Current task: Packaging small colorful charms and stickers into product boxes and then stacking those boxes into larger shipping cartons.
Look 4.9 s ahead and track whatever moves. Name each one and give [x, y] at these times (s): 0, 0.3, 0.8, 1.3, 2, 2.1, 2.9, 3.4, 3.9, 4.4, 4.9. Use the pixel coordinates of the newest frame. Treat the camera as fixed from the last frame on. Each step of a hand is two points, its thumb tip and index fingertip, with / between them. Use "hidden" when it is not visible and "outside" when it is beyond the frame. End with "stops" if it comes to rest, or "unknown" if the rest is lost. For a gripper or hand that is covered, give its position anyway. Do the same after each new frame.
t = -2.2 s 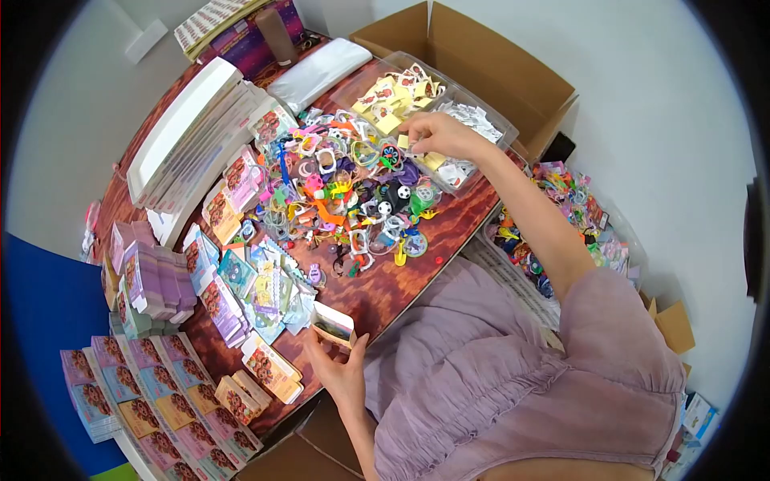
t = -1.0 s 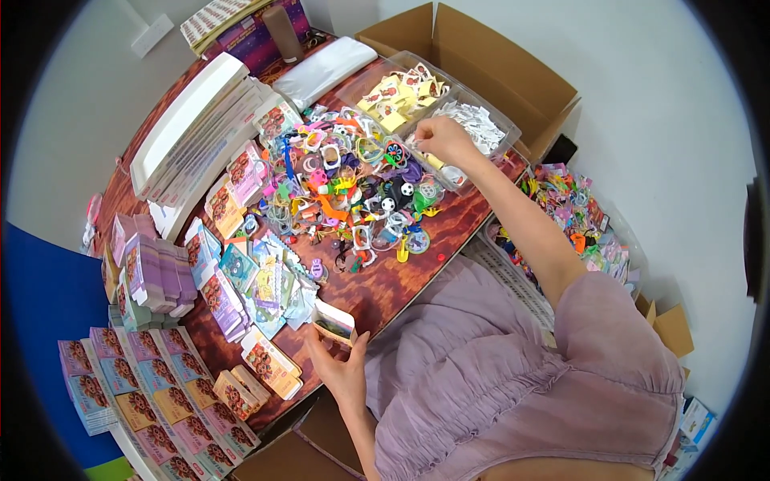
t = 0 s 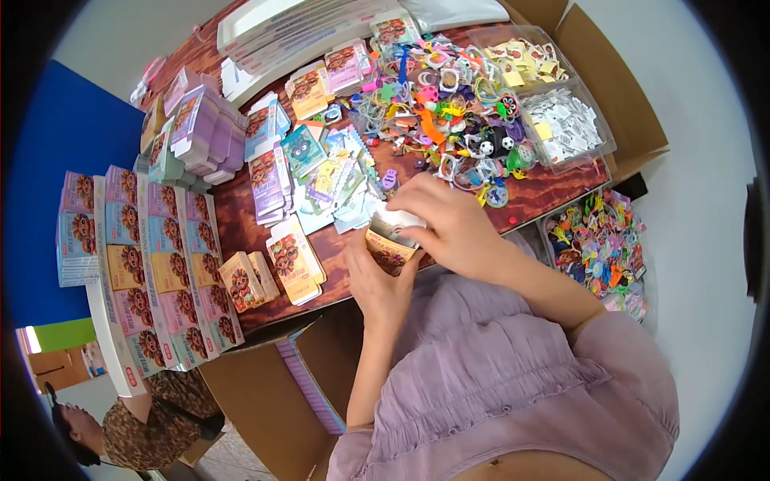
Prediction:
yellow printed product box: [390, 247] [394, 235] [409, 240] [417, 251] [423, 255] [423, 257] [428, 262] [397, 269] [232, 276] stops
yellow printed product box: [291, 261] [291, 261] [291, 261] [291, 261] [291, 261] [291, 261] [291, 261] [291, 261] [294, 266] [352, 296] [397, 279]
left hand: [414, 254]/[367, 227] [420, 251]/[369, 227] [405, 258]/[365, 230] [414, 265]/[376, 227] [410, 267]/[396, 235] [411, 267]/[396, 235] [416, 270]/[390, 234] [372, 275]/[359, 247] [220, 282]/[205, 277] [376, 309]/[367, 268] [374, 262]/[388, 249]
right hand: [406, 237]/[397, 215] [417, 251]/[415, 235] [423, 232]/[415, 200] [427, 239]/[412, 224] [435, 244]/[426, 225] [434, 240]/[428, 221] [427, 237]/[427, 236] [418, 251]/[401, 239] [301, 265]/[283, 247] [356, 284]/[350, 280] [385, 253]/[375, 248]

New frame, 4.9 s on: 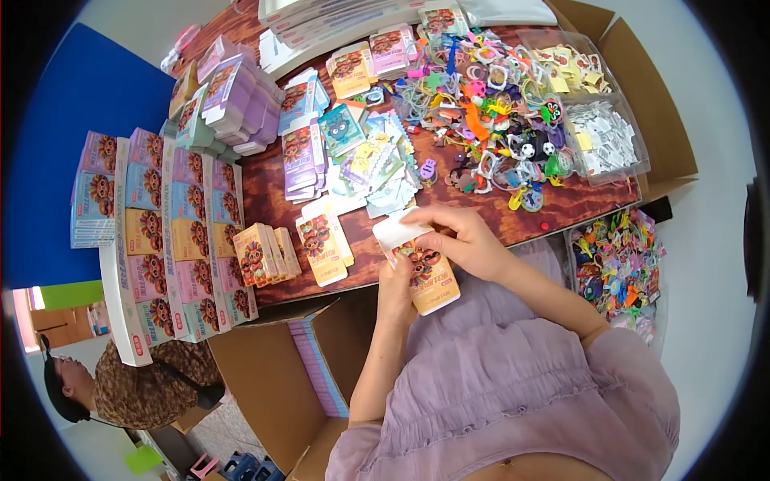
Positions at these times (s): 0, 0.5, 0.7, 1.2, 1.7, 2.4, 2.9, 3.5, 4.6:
yellow printed product box: [425, 272] [430, 256] [436, 259] [442, 263] [438, 273] [394, 252] [381, 241] [393, 247] [396, 242]
teal picture card: [340, 130] [340, 130] [340, 130] [340, 130] [340, 130] [370, 160] [395, 187] [398, 237] [402, 233]
left hand: [403, 252]/[418, 240] [408, 262]/[391, 235] [413, 266]/[398, 237] [426, 265]/[395, 224] [416, 266]/[404, 229] [419, 270]/[375, 230] [407, 256]/[361, 228] [407, 262]/[371, 227] [411, 259]/[372, 224]
right hand: [417, 244]/[407, 238] [434, 234]/[431, 224] [439, 234]/[430, 222] [436, 227]/[440, 226] [449, 249]/[440, 241] [346, 133]/[333, 122] [398, 165]/[406, 162] [462, 191]/[464, 193] [435, 164]/[418, 156]

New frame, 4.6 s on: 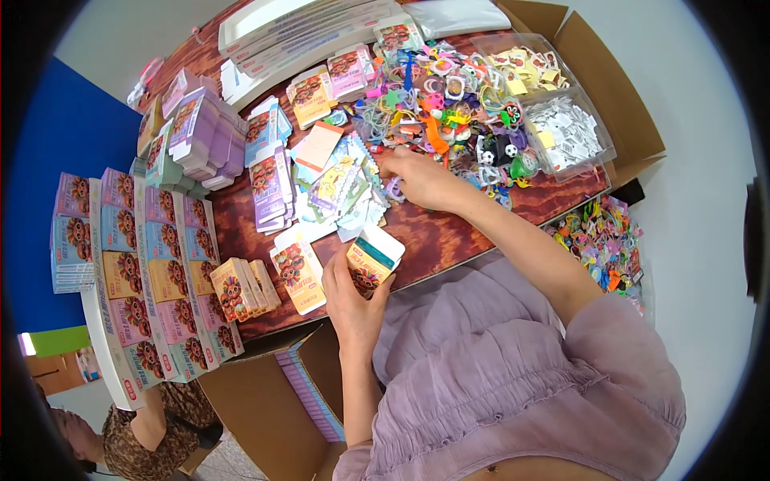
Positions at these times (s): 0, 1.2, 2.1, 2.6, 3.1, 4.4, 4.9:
yellow printed product box: [371, 262] [386, 256] [383, 249] [379, 252] [376, 254] [404, 249] [423, 267]
teal picture card: [375, 253] [397, 246] [395, 238] [390, 241] [387, 241] [398, 226] [409, 243]
small yellow-backed sticker: [546, 139] [546, 139] [565, 136] [562, 153] [557, 151] hidden hidden
left hand: [387, 277]/[345, 247] [404, 273]/[367, 238] [404, 267]/[369, 232] [402, 271]/[367, 236] [400, 272]/[366, 236] [412, 265]/[368, 240] [408, 276]/[390, 243]
right hand: [401, 181]/[383, 174] [463, 198]/[461, 192] [568, 134]/[567, 134] [563, 147]/[566, 145] [560, 143]/[558, 137] [422, 233]/[412, 219] [429, 241]/[413, 223]

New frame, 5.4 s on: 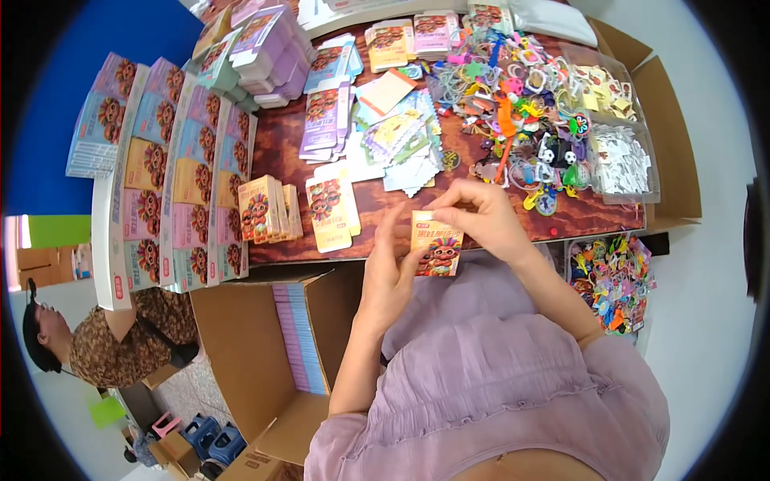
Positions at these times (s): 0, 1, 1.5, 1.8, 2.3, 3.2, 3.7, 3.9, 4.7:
yellow printed product box: [437, 243] [253, 206] stops
yellow printed product box: [327, 209] [329, 210] [378, 282] [421, 255] [438, 242] [445, 263] [382, 227] [374, 219] [410, 230]
peach card with orange edge: [387, 93] [387, 93] [387, 93] [387, 93] [387, 93] [387, 93] [387, 93] [387, 91] [442, 207]
left hand: [421, 250]/[403, 204] [238, 214]/[222, 202] [395, 292]/[394, 246] [424, 255]/[425, 230] [417, 250]/[395, 213] [430, 259]/[408, 215] [415, 245]/[367, 192] [398, 239]/[353, 196] [415, 248]/[390, 197]
right hand: [440, 213]/[438, 212] [328, 214]/[316, 192] [382, 266]/[377, 256] [433, 223]/[414, 213] [446, 220]/[446, 210] [457, 236]/[450, 227] [417, 205]/[413, 202] [392, 125]/[401, 119] [448, 200]/[454, 197]

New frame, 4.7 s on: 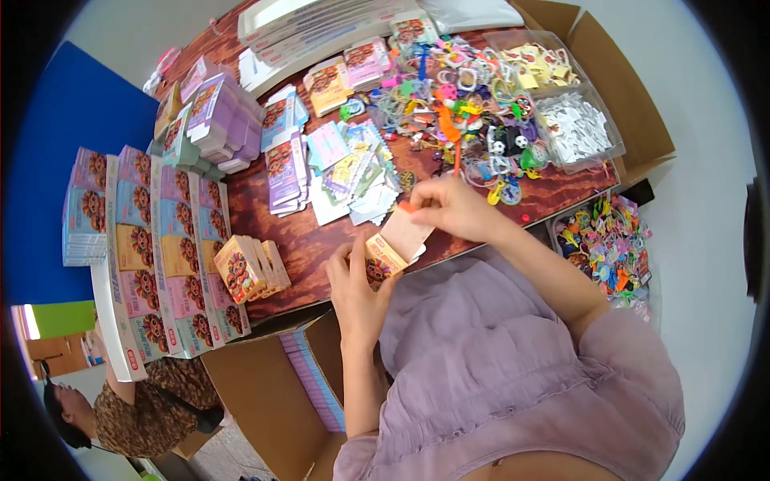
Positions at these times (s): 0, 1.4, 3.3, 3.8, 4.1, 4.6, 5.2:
yellow printed product box: [384, 259] [401, 248] [436, 223] [431, 223] [429, 223] [431, 219] [424, 203]
peach card with orange edge: [407, 230] [405, 239] [442, 218] [438, 218] [436, 217] [438, 214] [430, 197]
left hand: [394, 274]/[356, 233] [413, 269]/[370, 231] [440, 245]/[420, 199] [439, 246]/[416, 201] [437, 246]/[414, 200] [438, 244]/[413, 196] [433, 229]/[405, 180]
right hand: [410, 221]/[416, 217] [448, 163]/[456, 153] [545, 127]/[552, 124] [578, 131]/[579, 128] [587, 126]/[588, 126] [553, 126]/[557, 119] [567, 126]/[568, 126]

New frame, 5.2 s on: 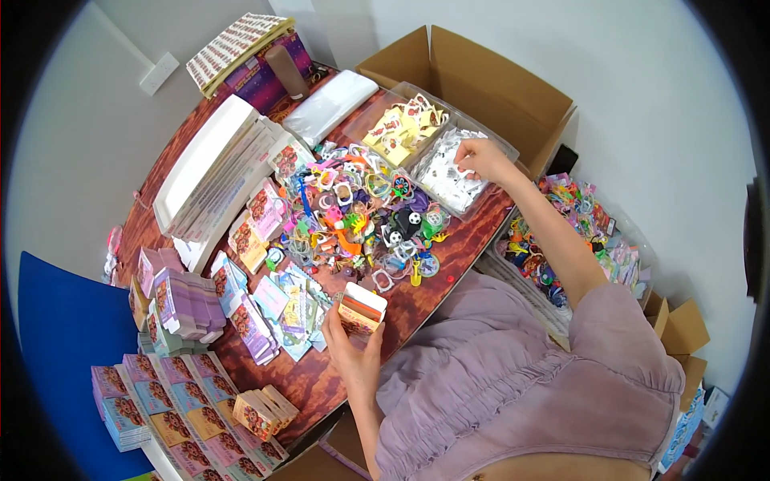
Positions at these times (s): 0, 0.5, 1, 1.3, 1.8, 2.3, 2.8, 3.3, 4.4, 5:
yellow printed product box: [253, 418] [253, 418] [253, 418] [253, 418] [253, 418] [253, 418] [253, 418] [253, 418] [253, 418] [267, 402]
yellow printed product box: [361, 313] [361, 313] [363, 311] [374, 302] [355, 328] [351, 326] [370, 330] [382, 334] [382, 347] [305, 387]
peach card with orange edge: [362, 308] [361, 309] [364, 307] [375, 300] [345, 312] hidden hidden hidden hidden hidden
small white sticker: hidden hidden [487, 156] [468, 171] [352, 311] hidden hidden hidden hidden hidden
left hand: [378, 328]/[337, 304] [380, 328]/[337, 303] [382, 327]/[340, 301] [387, 323]/[348, 297] [376, 329]/[331, 319] [371, 334]/[333, 330] [371, 345]/[342, 330] [379, 343]/[342, 325] [379, 355]/[356, 334] [257, 416]/[260, 406]
right hand: [457, 163]/[458, 162] [479, 154]/[472, 148] [482, 154]/[483, 150] [453, 172]/[451, 163] [356, 317]/[338, 305] [361, 321]/[350, 313] [376, 310]/[366, 306] [376, 316]/[372, 316] [383, 341]/[361, 329] [293, 381]/[280, 377]

